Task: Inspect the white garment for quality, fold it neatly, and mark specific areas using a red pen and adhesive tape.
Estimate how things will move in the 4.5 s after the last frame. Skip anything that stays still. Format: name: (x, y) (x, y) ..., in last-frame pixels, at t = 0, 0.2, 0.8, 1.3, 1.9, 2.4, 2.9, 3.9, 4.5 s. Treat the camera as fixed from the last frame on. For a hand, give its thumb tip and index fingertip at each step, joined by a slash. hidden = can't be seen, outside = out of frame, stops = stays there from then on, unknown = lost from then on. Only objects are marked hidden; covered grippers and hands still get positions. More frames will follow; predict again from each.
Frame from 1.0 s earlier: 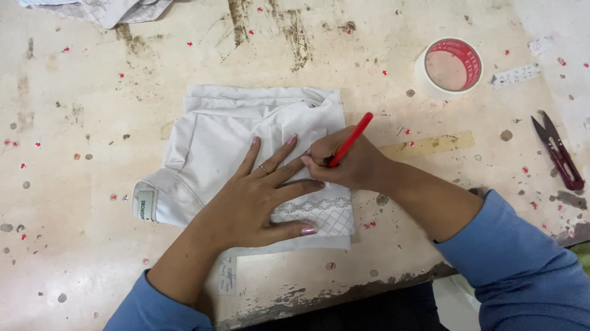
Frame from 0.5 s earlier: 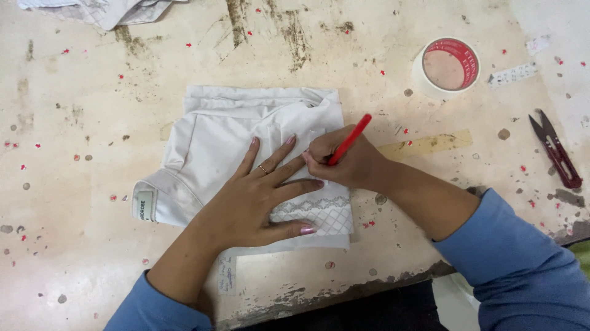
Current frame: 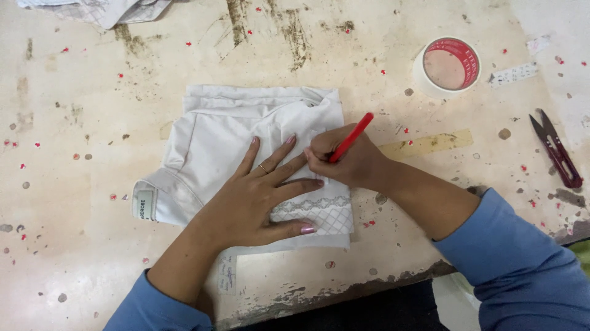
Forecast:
folded white garment: (254, 165) (254, 165) (254, 165) (254, 165) (261, 168) (255, 169) (269, 152) (308, 127) (308, 126)
red pen: (350, 139) (352, 138) (364, 120) (501, 33) (434, 51) stops
strip of white tape with red writing: hidden (319, 170) (319, 170) (319, 170) (319, 170) (302, 178) (334, 158) hidden hidden
left hand: (312, 228)/(318, 189) (311, 228)/(318, 189) (311, 228)/(320, 187) (307, 233)/(319, 185) (145, 203)/(143, 178) (149, 200)/(163, 205) (164, 177)/(183, 183) (236, 205)/(246, 158) (228, 188)/(234, 145)
right hand: (304, 155)/(338, 164) (305, 154)/(339, 163) (310, 140)/(338, 154) (437, 51)/(473, 42) (325, 131)/(327, 111) (314, 142)/(315, 134) (342, 106)/(348, 93) (254, 174)/(255, 172) (258, 192)/(246, 191)

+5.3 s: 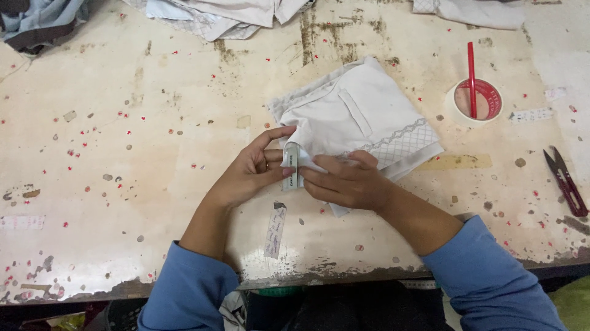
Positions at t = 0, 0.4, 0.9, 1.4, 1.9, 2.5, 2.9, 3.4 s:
left hand: (291, 172)/(296, 129) (291, 177)/(297, 127) (294, 180)/(297, 128) (293, 181)/(297, 129) (290, 200)/(298, 133) (287, 177)/(292, 130) (298, 179)/(287, 130) (302, 175)/(290, 132)
right hand: (310, 182)/(305, 182) (312, 186)/(310, 187) (305, 199)/(313, 196) (312, 171)/(306, 175) (291, 179)/(296, 164) (303, 166)/(314, 140) (305, 160)/(312, 137) (306, 155)/(313, 134)

